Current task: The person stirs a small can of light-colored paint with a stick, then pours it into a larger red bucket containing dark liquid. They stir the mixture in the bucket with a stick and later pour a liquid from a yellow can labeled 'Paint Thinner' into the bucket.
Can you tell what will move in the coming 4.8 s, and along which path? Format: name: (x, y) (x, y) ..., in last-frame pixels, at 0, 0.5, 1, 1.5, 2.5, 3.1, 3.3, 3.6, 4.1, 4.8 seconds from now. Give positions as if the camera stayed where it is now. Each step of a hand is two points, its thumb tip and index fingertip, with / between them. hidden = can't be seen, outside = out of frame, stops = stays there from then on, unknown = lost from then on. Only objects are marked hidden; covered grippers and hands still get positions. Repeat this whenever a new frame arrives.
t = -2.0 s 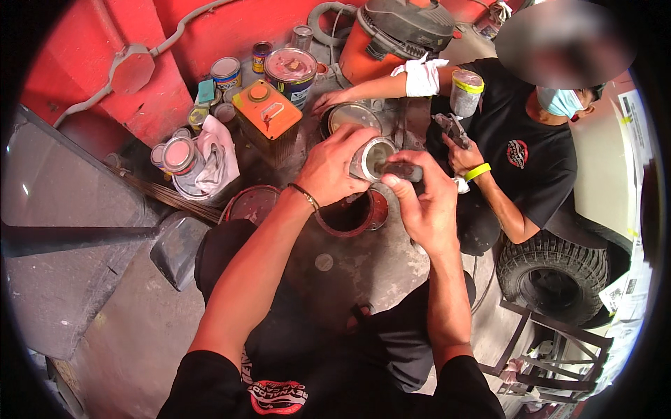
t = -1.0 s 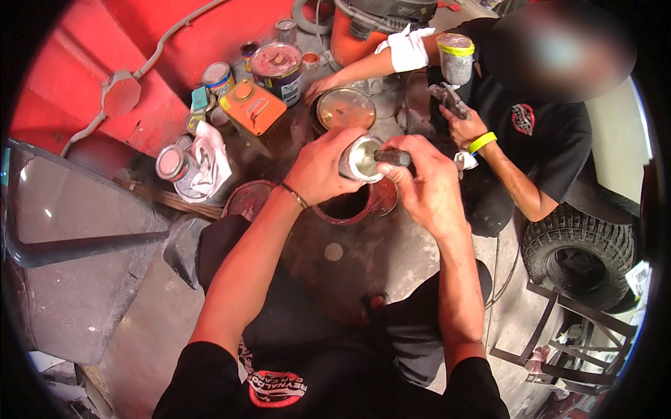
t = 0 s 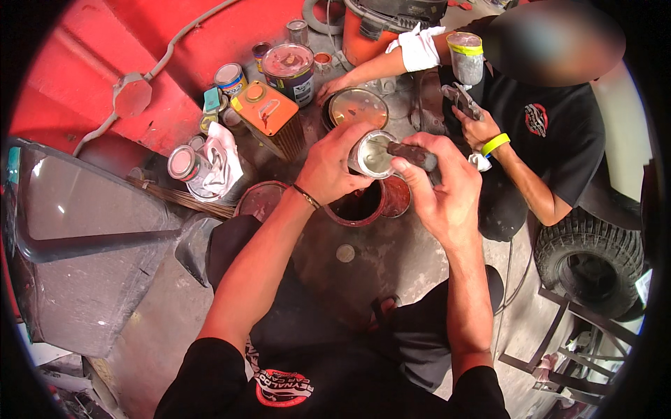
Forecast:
small can of white paint: (373, 154) (374, 152) (370, 152) (376, 156) (372, 158) (367, 160) (361, 158) (357, 155) (360, 158) (357, 160)
dark-handled screwdriver: (407, 153) (407, 158) (400, 161) (405, 152) (405, 161) (401, 163) (402, 161) (401, 164) (394, 162) (390, 163)
left hand: (374, 174)/(374, 126) (372, 175)/(374, 125) (372, 175)/(369, 126) (374, 179)/(375, 130) (371, 181)/(374, 133) (364, 180)/(371, 134) (356, 179)/(365, 131) (347, 176)/(358, 125) (350, 181)/(365, 129) (353, 182)/(364, 131)
right hand: (395, 163)/(408, 144) (397, 167)/(409, 147) (393, 168)/(402, 147) (396, 163)/(406, 142) (398, 170)/(405, 150) (393, 174)/(403, 154) (394, 172)/(404, 151) (391, 174)/(399, 150) (389, 172)/(395, 150) (380, 175)/(387, 152)

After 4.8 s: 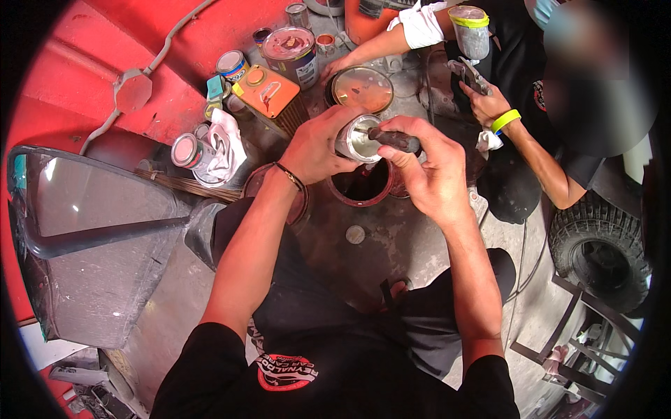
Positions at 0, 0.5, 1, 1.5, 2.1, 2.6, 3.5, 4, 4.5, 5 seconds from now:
small can of white paint: (360, 138) (363, 138) (357, 139) (390, 191) (379, 161) (368, 151) (363, 156) (352, 137) (362, 153) (360, 141)
dark-handled screwdriver: (390, 138) (397, 138) (384, 138) (409, 165) (408, 162) (395, 155) (396, 161) (406, 157) (403, 152) (405, 149)
left hand: (357, 161)/(365, 108) (357, 161)/(366, 110) (356, 161)/(361, 112) (371, 209)/(394, 169) (367, 183)/(383, 138) (360, 169)/(376, 129) (352, 177)/(367, 134) (344, 155)/(355, 110) (351, 171)/(365, 131) (354, 162)/(358, 120)
right hand: (381, 151)/(386, 127) (389, 147)/(395, 124) (375, 148)/(381, 127) (404, 176)/(407, 157) (406, 174)/(412, 153) (391, 167)/(395, 145) (391, 169)/(396, 151) (400, 171)/(405, 144) (395, 163)/(408, 143) (392, 157)/(407, 140)

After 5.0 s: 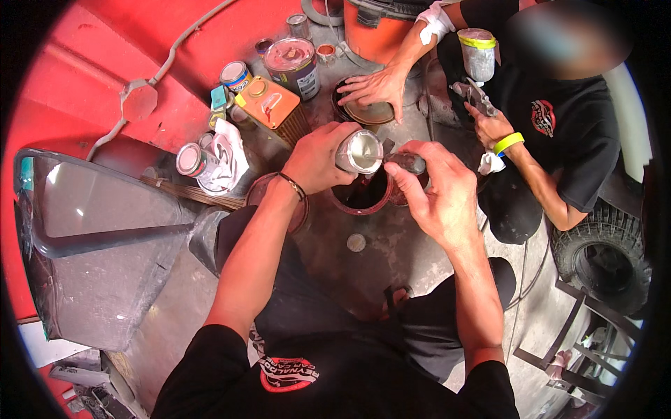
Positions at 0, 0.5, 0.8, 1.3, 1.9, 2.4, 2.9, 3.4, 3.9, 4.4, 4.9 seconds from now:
small can of white paint: (360, 152) (359, 157) (358, 169) (343, 158) (354, 134) (358, 129) (357, 124) (357, 121) (355, 115) (353, 114) (358, 148)
dark-handled screwdriver: (402, 161) (395, 159) (386, 161) (377, 166) (403, 148) (413, 147) (417, 148) (419, 151) (419, 153) (421, 157) (411, 155)
left hand: (355, 172)/(358, 131) (351, 177)/(360, 136) (345, 184)/(363, 147) (327, 172)/(346, 138) (340, 139)/(363, 108) (338, 134)/(370, 110) (353, 130)/(375, 106) (351, 129)/(377, 106) (345, 125)/(378, 102) (345, 125)/(375, 98) (347, 162)/(363, 125)
right hand: (389, 169)/(404, 152) (387, 170)/(397, 147) (382, 171)/(391, 151) (378, 180)/(378, 156) (400, 162)/(409, 141) (410, 161)/(418, 139) (413, 163)/(422, 140) (414, 166)/(424, 142) (413, 170)/(426, 143) (415, 172)/(428, 146) (405, 169)/(414, 147)

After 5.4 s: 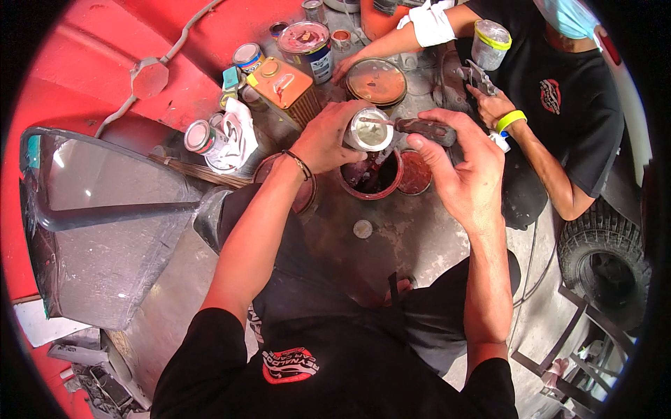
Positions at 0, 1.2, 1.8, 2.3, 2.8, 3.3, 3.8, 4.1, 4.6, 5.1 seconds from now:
small can of white paint: (369, 130) (166, 86) hidden hidden hidden (177, 152) (177, 152) hidden hidden hidden
dark-handled screwdriver: (417, 128) (173, 53) (178, 118) (177, 113) (175, 108) (174, 103) hidden hidden hidden hidden
red paint bucket: (370, 170) (370, 170) (370, 170) (370, 170) (370, 170) (370, 170) (370, 170) (370, 170) (358, 162) (343, 148)
left hand: (359, 157)/(370, 105) (192, 93)/(148, 78) (182, 135)/(159, 125) (187, 143)/(167, 137) (190, 148)/(181, 148) (180, 109)/(172, 109) (203, 93)/(193, 95) (302, 87)/(293, 79) (355, 134)/(343, 142) (325, 121)/(332, 118)
right hand: (412, 140)/(424, 117) (407, 113)/(411, 72) (414, 167)/(419, 141) (430, 200)/(439, 181) (424, 205)/(432, 184) (417, 178)/(424, 160) (408, 168)/(416, 151) (390, 140)/(403, 131) (374, 184)/(375, 178) (342, 185)/(347, 185)

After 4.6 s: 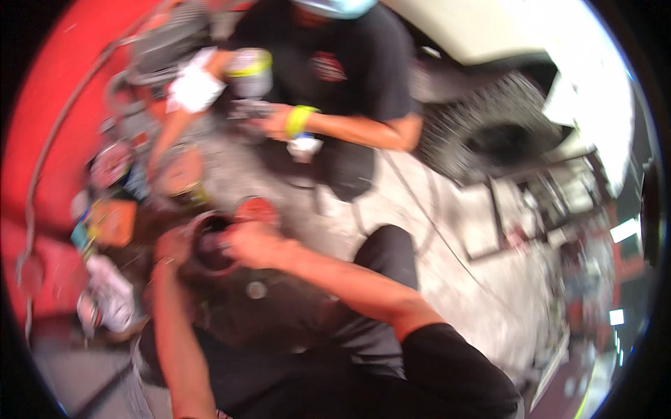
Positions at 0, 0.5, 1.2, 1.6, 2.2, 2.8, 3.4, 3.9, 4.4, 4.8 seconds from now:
flat paint-stained stirring stick: hidden hidden (246, 249) (252, 266) (263, 260) (266, 253) (257, 245) (254, 238) (267, 235) (271, 232)
red paint bucket: (213, 243) (195, 239) (239, 254) (245, 255) (245, 258) (241, 254) (245, 253) (246, 256) (244, 249) (245, 245)
left hand: (194, 223)/(192, 234) (168, 227)/(172, 219) (214, 240)/(215, 233) (219, 242)/(220, 231) (220, 247)/(221, 235) (214, 242)/(218, 230) (218, 243)/(222, 230) (220, 242)/(224, 230) (217, 234)/(221, 225) (215, 233)/(219, 220)
right hand: (232, 255)/(230, 249) (212, 273)/(215, 270) (258, 255)/(248, 245) (268, 270)/(256, 263) (273, 264)/(262, 255) (280, 257)/(269, 250) (274, 254)/(262, 246) (266, 247)/(258, 238) (298, 216)/(290, 219) (327, 205)/(316, 205)

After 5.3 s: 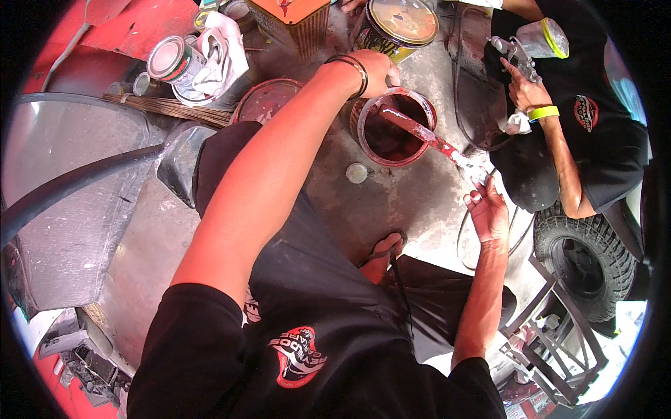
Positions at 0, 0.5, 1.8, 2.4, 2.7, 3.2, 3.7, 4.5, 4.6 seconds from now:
flat paint-stained stirring stick: (434, 140) (425, 134) (417, 161) (419, 159) (400, 161) (406, 135) (414, 137) (430, 141) (426, 129)
red paint bucket: (396, 127) (393, 134) (395, 144) (395, 138) (394, 133) (395, 138) stops
left hand: (379, 88)/(394, 84) (383, 99)/(392, 92) (380, 116)/(389, 104) (382, 103)/(394, 93) (376, 103)/(387, 92) (380, 107)/(388, 98) (384, 115)/(393, 105) (384, 109)/(394, 100) (384, 108)/(394, 100)
right hand: (492, 182)/(482, 169) (432, 152)/(429, 136) (419, 167)/(417, 154) (423, 163)/(420, 150) (401, 170)/(398, 157) (413, 145)/(408, 132) (418, 145)/(414, 134) (424, 149)/(421, 137) (424, 146)/(422, 133)

